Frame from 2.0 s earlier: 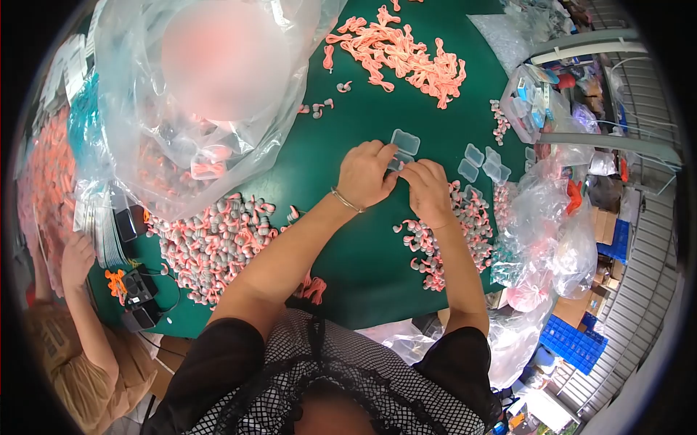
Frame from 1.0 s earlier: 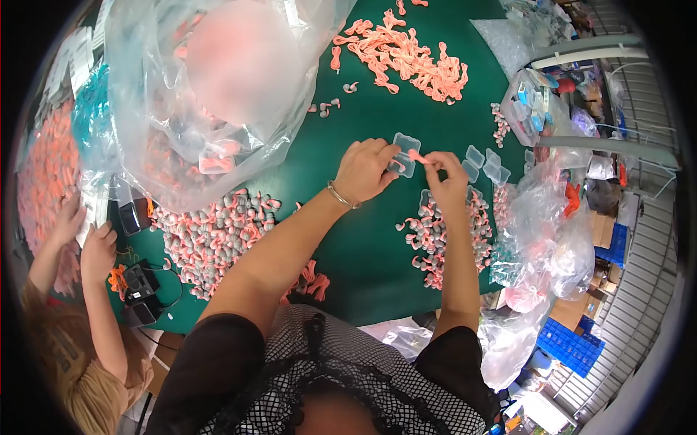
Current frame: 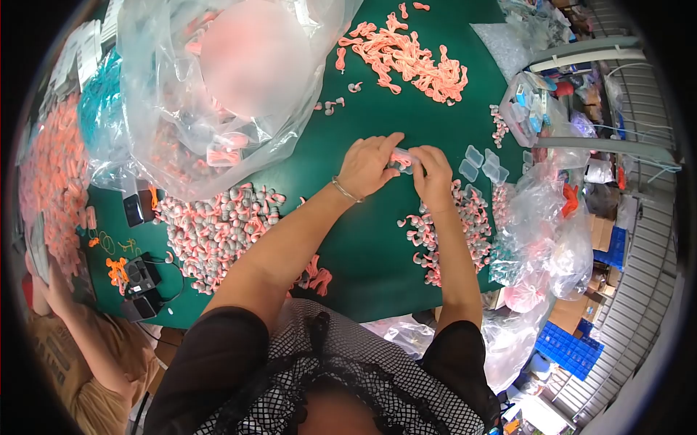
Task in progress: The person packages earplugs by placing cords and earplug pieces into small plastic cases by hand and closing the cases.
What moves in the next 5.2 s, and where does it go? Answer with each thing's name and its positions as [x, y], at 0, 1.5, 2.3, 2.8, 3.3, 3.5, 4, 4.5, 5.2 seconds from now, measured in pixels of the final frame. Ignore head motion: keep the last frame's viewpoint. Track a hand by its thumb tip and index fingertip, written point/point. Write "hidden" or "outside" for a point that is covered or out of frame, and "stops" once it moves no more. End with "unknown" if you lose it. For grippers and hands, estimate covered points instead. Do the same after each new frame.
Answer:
clear plastic hinged case: [470, 163] [470, 163] [470, 163] [470, 163] [470, 163] [470, 163] [470, 160] [401, 145] [403, 146]
left hand: [395, 173]/[401, 137] [394, 173]/[400, 145] [393, 172]/[399, 145] [398, 164]/[393, 154] [389, 147]/[392, 138] [388, 150]/[393, 143] [389, 154]/[393, 151] [344, 104]/[349, 98] [341, 107]/[348, 101]
right hand: [416, 159]/[414, 148] [406, 171]/[402, 158] [408, 176]/[404, 158] [403, 167]/[402, 152] [273, 68]/[268, 42] [311, 58]/[302, 36] [468, 176]/[477, 145] [400, 163]/[404, 149] [449, 108]/[455, 103]

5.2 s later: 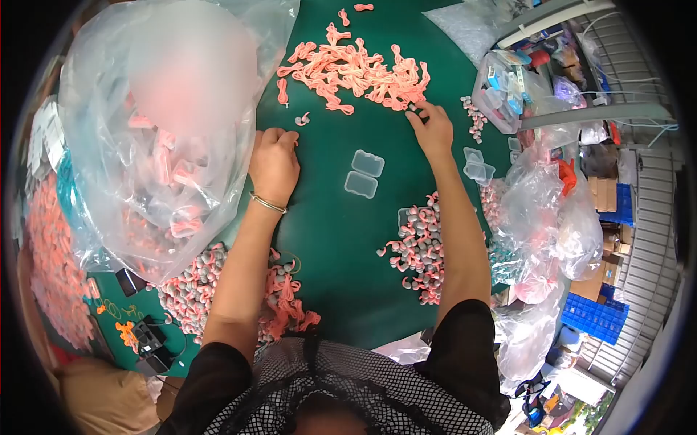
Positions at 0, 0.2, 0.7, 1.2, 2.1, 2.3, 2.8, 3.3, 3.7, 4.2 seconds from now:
clear plastic hinged case: [364, 174] [364, 174] [365, 171] [362, 176] [360, 175] [360, 175] [363, 184] [362, 188] [358, 160] hidden
gray and pink earplug: [413, 107] [413, 115] [361, 186] [362, 188] hidden hidden hidden hidden hidden hidden
left hand: [290, 146]/[296, 138] [318, 158]/[323, 154] [351, 184]/[355, 180] [349, 198]/[353, 173] [348, 199]/[349, 174] [347, 199]/[348, 174] [351, 200]/[348, 171] [357, 194]/[351, 185] [349, 185]/[345, 178] [344, 179]/[345, 164]
right hand: [413, 113]/[419, 106] [410, 118]/[415, 113] [372, 190]/[365, 185] [358, 133]/[357, 120] [376, 181]/[371, 173] [380, 162]/[377, 145] [381, 175]/[380, 167] [366, 191]/[363, 176] [363, 167]/[363, 155] [156, 152]/[135, 139]

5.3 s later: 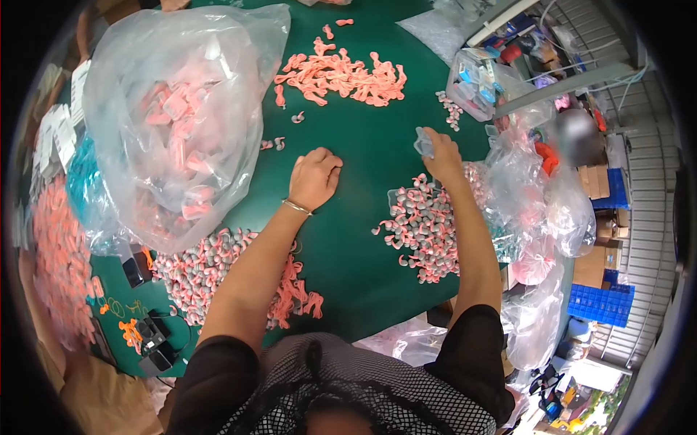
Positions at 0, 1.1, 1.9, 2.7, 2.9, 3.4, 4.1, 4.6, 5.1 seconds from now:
clear plastic hinged case: [424, 142] [340, 181] stops
clear plastic hinged case: hidden [370, 153] [379, 156] [397, 150] stops
gray and pink earplug: hidden hidden hidden hidden hidden [313, 160] [330, 178] [334, 193] [332, 194]
left hand: [336, 170]/[338, 164] [284, 155]/[285, 144] [281, 149]/[277, 140] [301, 159]/[304, 155] [306, 163]/[309, 159] [309, 163]/[311, 157] [326, 182]/[329, 176] [331, 198]/[333, 192] [330, 202]/[335, 188]
right hand: [426, 158]/[426, 130] [366, 162]/[365, 153] [390, 153]/[386, 148] [434, 127]/[435, 121] [444, 122]/[449, 119] [447, 120]/[447, 118] [441, 122]/[444, 117] [374, 167]/[374, 164] [351, 195]/[344, 191]

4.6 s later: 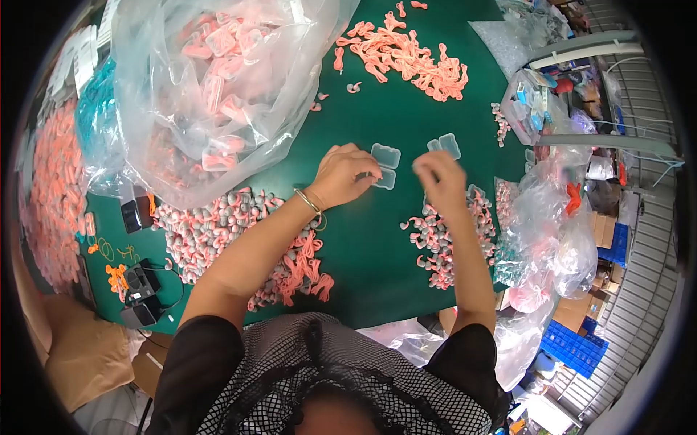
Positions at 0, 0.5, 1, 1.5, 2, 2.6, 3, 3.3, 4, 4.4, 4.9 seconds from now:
clear plastic hinged case: [383, 165] [383, 164] [384, 164] [386, 164] [385, 163] [388, 178] [392, 174] [387, 172] hidden hidden hidden
clear plastic hinged case: [444, 148] [444, 148] [444, 148] [444, 148] [444, 148] [444, 148] [444, 148] [444, 148] [444, 148] [444, 148] [399, 152]
coiled orange cord: hidden hidden [409, 76] [405, 154] [382, 171] hidden hidden hidden hidden hidden hidden
left hand: [370, 181]/[376, 176] [368, 186]/[379, 173] [370, 186]/[380, 161] [371, 185]/[379, 162] [372, 185]/[377, 161] [380, 187]/[379, 167] [381, 181]/[378, 168] [380, 179]/[374, 170] [372, 171]/[377, 155] [370, 169]/[373, 165] [358, 126]/[364, 115]
right hand: [424, 162]/[425, 159] [392, 185]/[387, 179] [405, 85]/[410, 77] [409, 153]/[409, 149] [396, 169]/[396, 160] [395, 181]/[390, 166] [391, 185]/[387, 167] [385, 180]/[384, 168] [226, 77]/[218, 51] [415, 108]/[414, 93] [402, 164]/[402, 148]

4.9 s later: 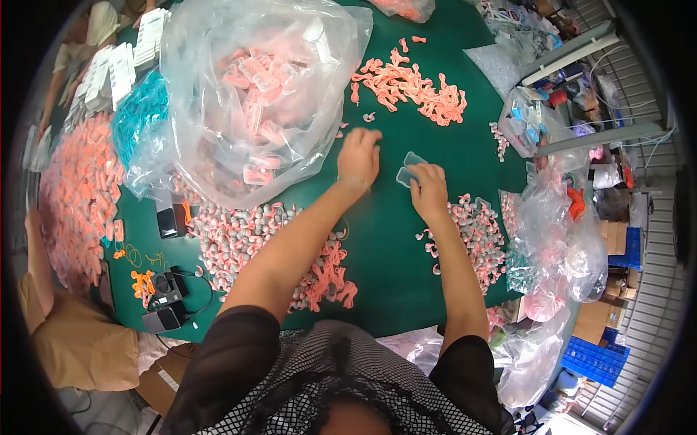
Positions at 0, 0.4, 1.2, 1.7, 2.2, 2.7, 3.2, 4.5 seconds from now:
clear plastic hinged case: [411, 171] [409, 171] [410, 173] [410, 173] [410, 173] [408, 173] [399, 170] [396, 168]
gray and pink earplug: [369, 116] [374, 117] [386, 148] [395, 169] [400, 171] hidden hidden hidden
gray and pink earplug: hidden hidden [495, 162] [448, 172] [449, 153] stops
left hand: [375, 148]/[379, 139] [371, 131]/[371, 131] [372, 149]/[374, 145] [392, 171]/[393, 167] [398, 177]/[397, 171] [398, 186]/[400, 174] [388, 188]/[394, 166] [388, 189]/[389, 167]
right hand: [414, 181]/[413, 166] [414, 183]/[412, 169] [496, 163]/[497, 162] [453, 173]/[451, 169] [433, 175]/[435, 172] [408, 187]/[408, 184] [421, 159]/[420, 154] [404, 174]/[403, 167]

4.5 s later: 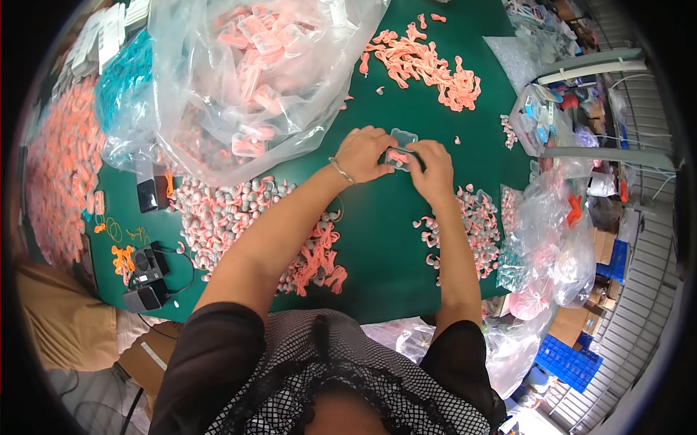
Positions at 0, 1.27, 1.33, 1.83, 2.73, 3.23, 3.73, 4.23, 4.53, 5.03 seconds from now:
clear plastic hinged case: hidden hidden hidden hidden [490, 215] [479, 190] [419, 139] stops
gray and pink earplug: [457, 140] [457, 140] [457, 140] [457, 140] [457, 140] [457, 140] [458, 140] [458, 140] [452, 146] [425, 151]
gray and pink earplug: [380, 90] [380, 90] [380, 90] [380, 90] [380, 90] [380, 90] [382, 88] [396, 118] [403, 136] [411, 148]
left hand: [390, 171]/[393, 147] [391, 151]/[395, 140] stops
right hand: [409, 157]/[409, 150] [300, 73]/[299, 46] [285, 66]/[284, 40] [461, 158]/[458, 152] [491, 222]/[494, 214] [492, 186]/[494, 179] [425, 130]/[426, 118] [463, 147]/[463, 140] [455, 148]/[456, 145] [425, 154]/[429, 145]

